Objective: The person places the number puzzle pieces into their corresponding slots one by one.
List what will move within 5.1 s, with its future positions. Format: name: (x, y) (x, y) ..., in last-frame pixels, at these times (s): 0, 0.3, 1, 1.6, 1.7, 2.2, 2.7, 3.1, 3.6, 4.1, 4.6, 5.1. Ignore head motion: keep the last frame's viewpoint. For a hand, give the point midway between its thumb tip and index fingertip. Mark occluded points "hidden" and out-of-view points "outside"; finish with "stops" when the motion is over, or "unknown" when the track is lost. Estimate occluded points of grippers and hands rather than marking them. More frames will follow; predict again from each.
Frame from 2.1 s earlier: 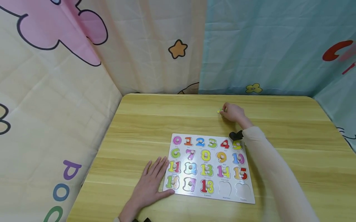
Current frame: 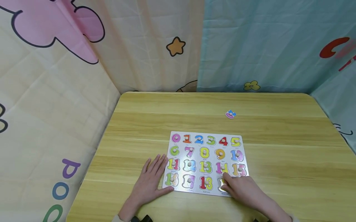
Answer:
blue-pink number 20 puzzle piece: (230, 114) (230, 114) (230, 114) (230, 114) (230, 114) (230, 115) (229, 114) (232, 117) (241, 161) (244, 188) (241, 186) hidden
right hand: (223, 188) (223, 188) (222, 187) (230, 161) (233, 145) (232, 116) (231, 115) (234, 119) (242, 162) (244, 190) (241, 188) unknown

